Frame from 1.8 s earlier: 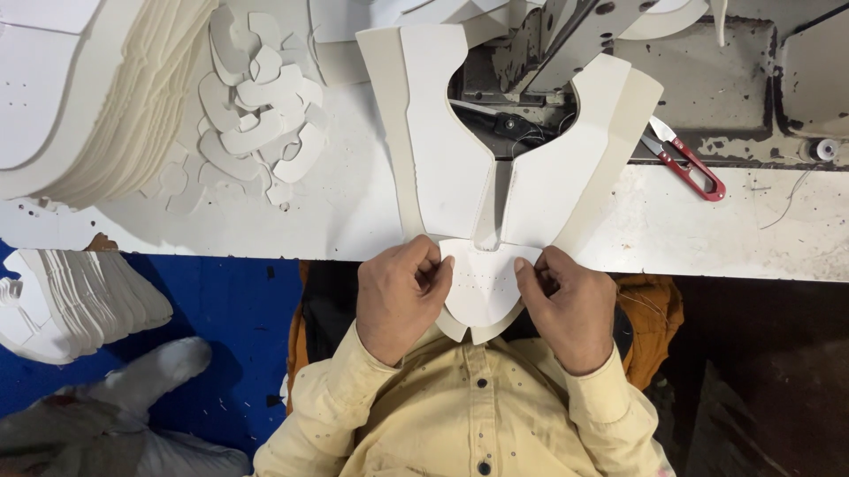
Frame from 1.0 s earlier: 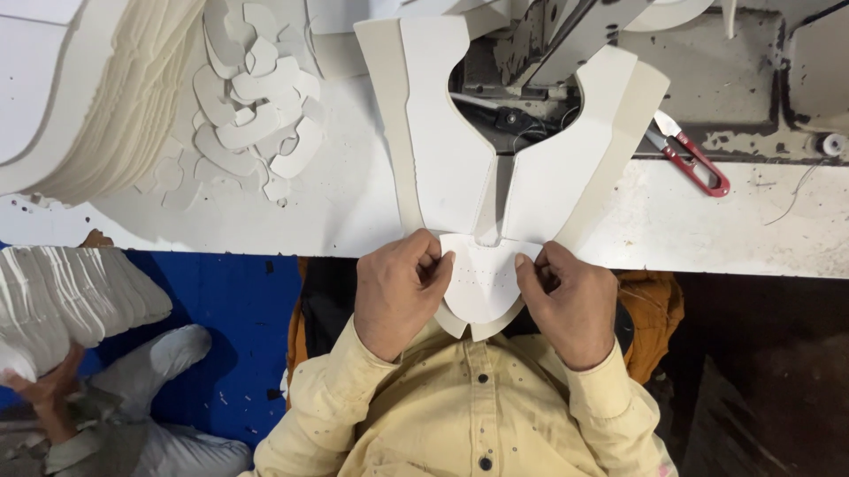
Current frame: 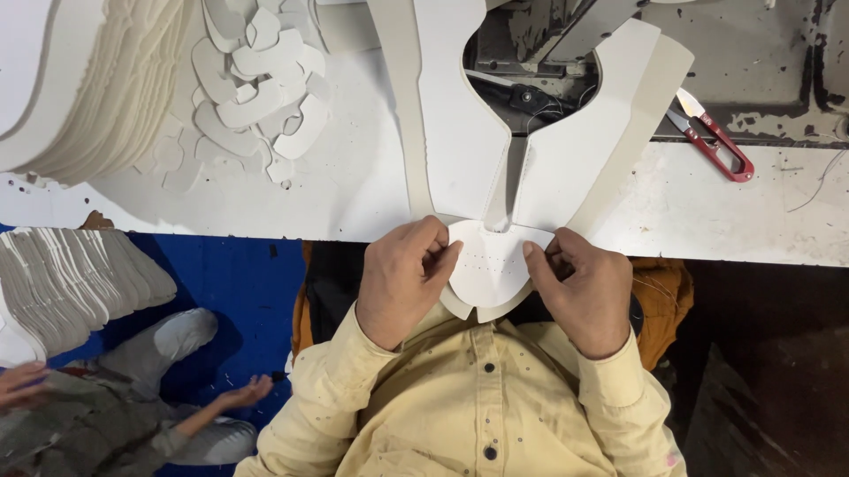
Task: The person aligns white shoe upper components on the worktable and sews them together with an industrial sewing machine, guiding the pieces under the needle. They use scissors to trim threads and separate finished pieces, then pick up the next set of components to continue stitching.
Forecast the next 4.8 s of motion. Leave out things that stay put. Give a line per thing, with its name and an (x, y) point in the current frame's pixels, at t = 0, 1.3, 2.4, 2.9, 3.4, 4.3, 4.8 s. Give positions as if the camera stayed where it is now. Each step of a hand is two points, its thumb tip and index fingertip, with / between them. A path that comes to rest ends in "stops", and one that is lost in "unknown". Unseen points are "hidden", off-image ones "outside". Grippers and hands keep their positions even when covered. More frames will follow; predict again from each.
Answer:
white perforated toe piece: (492, 265) (490, 267) (492, 269) (491, 268) (493, 267) (499, 250) (510, 254)
left hand: (459, 247)/(438, 249) (457, 251)/(436, 253) (458, 248)/(436, 252) (461, 247)/(438, 251) (460, 247)/(444, 227) (532, 294)/(531, 221) (505, 298)/(500, 222)
right hand: (529, 244)/(549, 266) (527, 251)/(541, 262) (528, 249)/(540, 268) (528, 250)/(542, 267) (532, 250)/(557, 276) (536, 242)/(523, 271) (540, 252)/(514, 250)

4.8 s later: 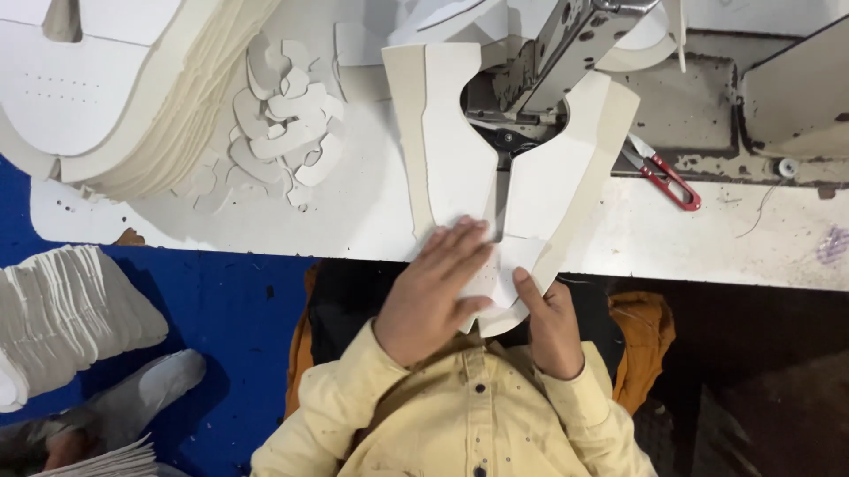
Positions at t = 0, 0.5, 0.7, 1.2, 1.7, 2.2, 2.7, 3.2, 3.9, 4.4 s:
white shoe upper with cream lining: (503, 188) (497, 231) (490, 235) (492, 229) (501, 223) (503, 217) (500, 217) (499, 218) (495, 209) (494, 236)
white perforated toe piece: (496, 274) (479, 318) (481, 321) (482, 315) (489, 312) (485, 305) (485, 305) (482, 300) (486, 302) (486, 325)
small white U-shaped tab: (288, 138) (288, 138) (288, 138) (288, 138) (288, 138) (288, 138) (309, 164) (385, 258) (485, 274) (491, 299)
left hand: (493, 310)/(487, 243) (460, 288)/(461, 270) (461, 291)/(465, 280) (471, 290)/(470, 279) (449, 270)/(451, 263) (281, 167)/(270, 148) (317, 188)/(304, 169) (367, 255)/(366, 236) (465, 270)/(466, 256) (456, 305)/(458, 277)
right hand: (523, 273)/(500, 274) (510, 321)/(504, 301) (515, 291)/(504, 284) (502, 286)/(506, 276) (521, 286)/(510, 275) (520, 282)/(515, 263) (523, 281)/(518, 262) (526, 279)/(521, 260) (516, 277)/(507, 261) (516, 295)/(506, 281)

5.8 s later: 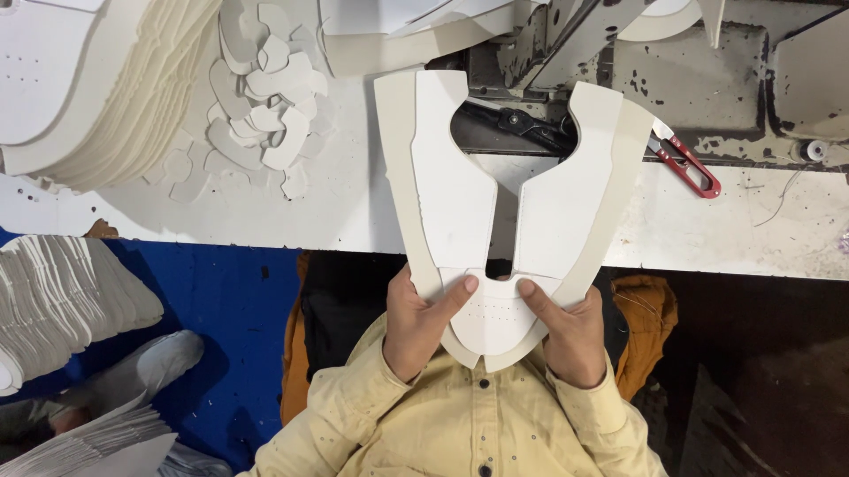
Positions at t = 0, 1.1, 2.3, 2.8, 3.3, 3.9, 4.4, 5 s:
white shoe upper with cream lining: (504, 219) outside hidden outside hidden hidden hidden hidden
white perforated toe piece: (494, 315) (679, 213) (781, 47) outside outside outside outside outside
small white U-shaped tab: (499, 286) (625, 131) outside outside outside outside hidden hidden
left hand: (472, 282)/(467, 261) (569, 124)/(562, 77) (608, 14)/outside outside outside (618, 8)/outside outside outside
right hand: (522, 287)/(514, 276) (645, 132)/(667, 93) (665, 51)/(687, 13) (643, 52)/(683, 16) (643, 61)/(673, 13) (654, 64)/(688, 9) (751, 80)/(789, 11) outside

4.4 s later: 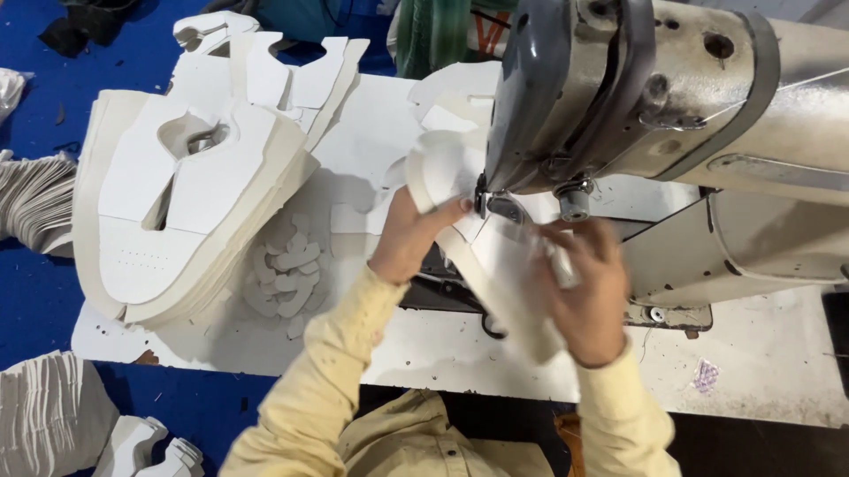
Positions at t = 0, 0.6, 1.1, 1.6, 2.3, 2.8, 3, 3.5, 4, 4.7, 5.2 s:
white shoe upper with cream lining: (494, 245) (496, 219) (484, 227) (472, 226) (434, 222) (434, 222) (434, 222) (434, 222) (434, 222) (449, 228) (448, 225)
white perforated toe piece: (451, 179) (435, 184) (423, 192) (412, 209) (441, 269) (441, 269) (441, 269) (441, 269) (441, 269) (451, 264) (463, 255)
black scissors: (478, 307) (478, 307) (478, 307) (478, 307) (472, 327) (455, 339) (464, 331) (456, 335) (470, 331) stops
stitched white shoe upper: (391, 188) (391, 188) (391, 188) (391, 188) (341, 162) (316, 216) (322, 210) (337, 213) (304, 78) (318, 78) (318, 78)
left hand: (468, 209)/(474, 195) (461, 208)/(452, 196) (457, 210)/(455, 202) (453, 235)/(464, 238) (390, 186)/(414, 176) (393, 226)/(379, 203) (388, 224)/(379, 208) (377, 233)/(373, 212) (350, 195)/(341, 173) (459, 240)/(447, 224) (462, 239)/(448, 223)
right hand: (541, 254)/(542, 226) (781, 298)/outside (757, 298)/(830, 268) (744, 297)/(830, 270) (482, 341)/(487, 318) (451, 345)/(479, 329) (459, 337)/(482, 327) (448, 348)/(478, 346) (483, 340)/(488, 317) (471, 281)/(502, 236) (498, 254)/(508, 212)

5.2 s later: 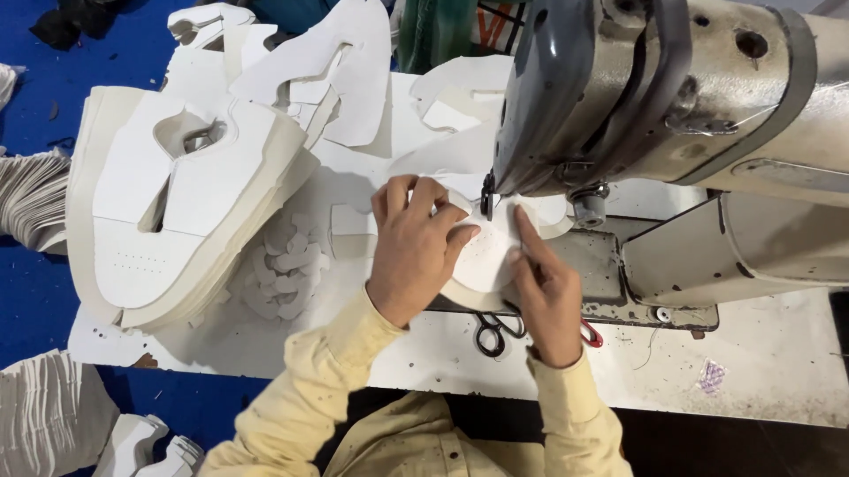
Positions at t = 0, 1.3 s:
white shoe upper with cream lining: (471, 228) (453, 221)
white perforated toe piece: (484, 258) (501, 238)

